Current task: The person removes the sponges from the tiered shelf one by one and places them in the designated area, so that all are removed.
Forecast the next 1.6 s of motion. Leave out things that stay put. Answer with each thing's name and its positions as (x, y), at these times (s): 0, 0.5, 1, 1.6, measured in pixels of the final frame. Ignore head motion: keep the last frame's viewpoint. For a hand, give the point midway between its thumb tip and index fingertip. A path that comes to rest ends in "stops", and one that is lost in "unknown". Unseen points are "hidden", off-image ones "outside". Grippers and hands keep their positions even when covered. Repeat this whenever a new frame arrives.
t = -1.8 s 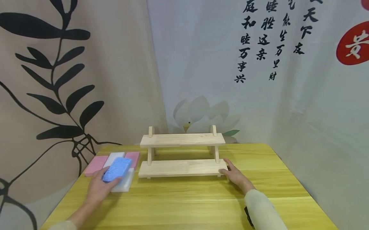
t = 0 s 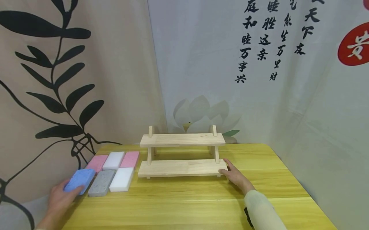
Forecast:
blue sponge: (80, 181) (80, 184) (81, 187) (79, 193)
left hand: (72, 183) (72, 185) (72, 181) (92, 165)

